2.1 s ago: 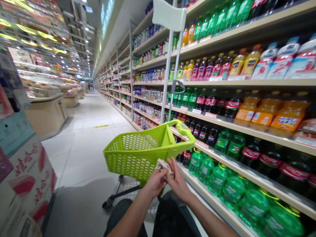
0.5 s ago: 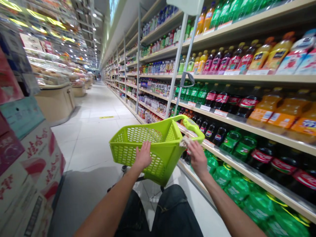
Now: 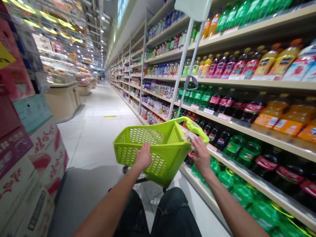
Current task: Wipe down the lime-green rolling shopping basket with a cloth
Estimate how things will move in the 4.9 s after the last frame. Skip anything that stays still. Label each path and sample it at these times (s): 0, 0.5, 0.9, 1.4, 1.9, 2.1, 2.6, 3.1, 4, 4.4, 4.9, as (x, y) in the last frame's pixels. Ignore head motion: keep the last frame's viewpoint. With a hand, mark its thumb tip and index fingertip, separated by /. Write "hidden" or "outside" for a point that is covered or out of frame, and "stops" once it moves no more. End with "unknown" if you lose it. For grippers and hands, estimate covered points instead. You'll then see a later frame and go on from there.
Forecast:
lime-green rolling shopping basket: (157, 150) (157, 147) (158, 143) (160, 143) (159, 142) (159, 142) (158, 144) (157, 143) (158, 143) (157, 143) (157, 139)
white patterned wiping cloth: (190, 138) (185, 135) (158, 143) (164, 144) (153, 145) (147, 147) (125, 145) (130, 144) (139, 143) (135, 144) (156, 146)
left hand: (150, 158)/(151, 144) (145, 158)/(146, 145) (151, 148)/(152, 140) (161, 145)/(163, 141) (156, 149)/(156, 144) (147, 147)/(150, 143) (126, 146)/(130, 141) (128, 147)/(133, 143) (137, 145)/(141, 141) (130, 143)/(133, 139) (155, 144)/(156, 145)
right hand: (193, 150)/(187, 142) (182, 143)/(177, 139) (160, 149)/(156, 136) (171, 140)/(170, 131) (167, 143)/(166, 135) (168, 143)/(166, 135) (166, 146)/(164, 138) (168, 145)/(165, 137) (169, 145)/(165, 139) (168, 145)/(165, 139) (161, 143)/(162, 140)

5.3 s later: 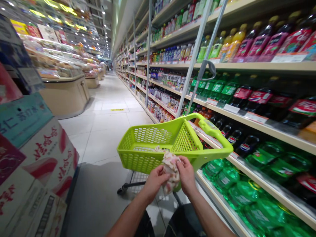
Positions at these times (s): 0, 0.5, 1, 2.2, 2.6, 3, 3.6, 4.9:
lime-green rolling shopping basket: (165, 150) (165, 150) (165, 150) (165, 150) (165, 150) (165, 150) (161, 155) (170, 153)
white patterned wiping cloth: (170, 170) (166, 176) (170, 180) (127, 183) (120, 184) (121, 153) (131, 172) (157, 168)
left hand: (171, 173)/(170, 167) (167, 173)/(165, 163) (172, 179)/(169, 171) (136, 183)/(136, 184) (117, 187)/(118, 184) (119, 183)/(121, 177) (115, 168)/(117, 159) (140, 165)/(145, 151)
right hand: (177, 159)/(178, 158) (171, 172)/(168, 172) (169, 181)/(170, 167) (139, 196)/(128, 181) (124, 184)/(115, 178) (121, 165)/(116, 164) (129, 177)/(125, 180) (157, 176)/(153, 175)

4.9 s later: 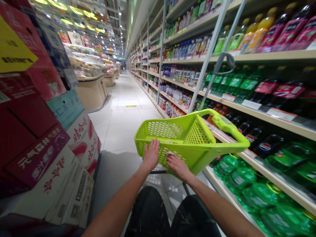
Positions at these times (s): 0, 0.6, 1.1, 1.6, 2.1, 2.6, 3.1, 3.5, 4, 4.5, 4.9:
white patterned wiping cloth: (169, 157) (185, 152) (204, 142) (220, 145) (209, 147) (187, 159) (176, 156) (167, 158) (155, 154) (140, 145) (138, 146)
left hand: (154, 152)/(158, 141) (166, 153)/(172, 140) (177, 156)/(185, 145) (179, 158)/(186, 146) (176, 158)/(181, 144) (169, 157)/(173, 144) (159, 155)/(161, 141) (153, 155)/(156, 142) (142, 154)/(147, 142) (128, 155)/(132, 142) (127, 157)/(129, 144)
right hand: (169, 163)/(166, 162) (186, 161)/(179, 157) (203, 157)/(197, 152) (219, 160)/(211, 153) (208, 159)/(200, 154) (189, 166)/(183, 163) (176, 164)/(171, 162) (167, 165)/(163, 164) (154, 161)/(151, 160) (140, 154)/(137, 153) (137, 155)/(134, 153)

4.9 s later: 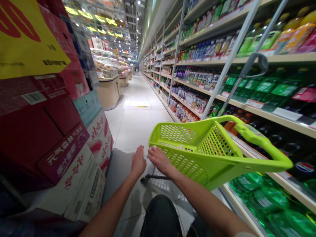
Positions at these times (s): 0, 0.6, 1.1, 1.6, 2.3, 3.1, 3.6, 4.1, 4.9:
lime-green rolling shopping basket: (201, 151) (200, 151) (199, 150) (197, 148) (196, 148) (195, 147) (197, 149) (199, 149) (203, 150)
white patterned wiping cloth: (152, 151) (187, 149) (220, 150) (257, 153) (232, 171) (274, 158) (281, 154) (256, 154) (222, 152)
left hand: (141, 161)/(143, 147) (164, 158)/(169, 146) (177, 162)/(183, 149) (184, 164)/(190, 151) (183, 164)/(187, 149) (184, 165)/(186, 149) (185, 167)/(188, 151) (189, 170)/(192, 154) (181, 169)/(184, 153)
right hand: (151, 160)/(148, 158) (188, 153)/(182, 148) (222, 156)/(212, 150) (260, 157)/(249, 147) (239, 184)/(226, 172) (275, 172)/(270, 156) (284, 161)/(272, 147) (256, 161)/(246, 149) (224, 160)/(214, 151)

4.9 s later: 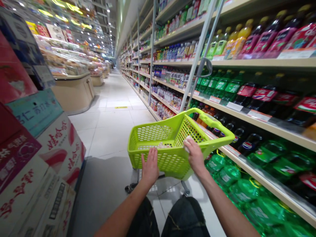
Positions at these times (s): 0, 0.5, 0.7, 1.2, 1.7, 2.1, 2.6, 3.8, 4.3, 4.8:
white patterned wiping cloth: (188, 143) (194, 141) (193, 159) (182, 158) (170, 156) (162, 158) (148, 153) (168, 142) (176, 144) (180, 144)
left hand: (154, 165)/(157, 149) (154, 165)/(157, 150) (154, 165)/(158, 150) (152, 166)/(155, 151) (145, 164)/(147, 149) (138, 165)/(141, 150) (130, 167)/(133, 152) (133, 166)/(141, 152) (137, 167)/(143, 153) (139, 170)/(143, 153)
right hand: (190, 150)/(182, 143) (193, 152)/(187, 144) (197, 167)/(190, 159) (186, 165)/(176, 159) (173, 165)/(166, 161) (164, 166)/(157, 163) (151, 164)/(145, 160) (170, 148)/(163, 143) (177, 149)/(170, 143) (182, 151)/(175, 142)

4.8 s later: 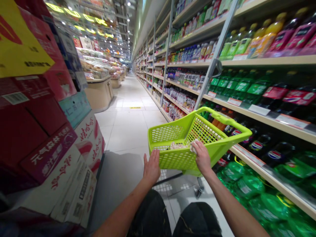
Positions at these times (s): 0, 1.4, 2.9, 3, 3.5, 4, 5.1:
lime-green rolling shopping basket: (192, 140) (188, 145) (181, 142) (180, 143) (179, 144) (184, 142) (186, 143)
white patterned wiping cloth: (195, 145) (192, 158) (185, 162) (178, 162) (183, 165) (179, 161) (182, 179)
left hand: (154, 166)/(157, 151) (163, 168)/(167, 156) (165, 169)/(171, 158) (167, 171)/(171, 159) (168, 174)/(172, 161) (158, 165)/(159, 152) (167, 172)/(174, 160)
right hand: (197, 152)/(189, 143) (197, 169)/(187, 160) (188, 170)/(180, 158) (186, 171)/(178, 159) (188, 171)/(180, 159) (181, 167)/(175, 160) (184, 186)/(178, 179)

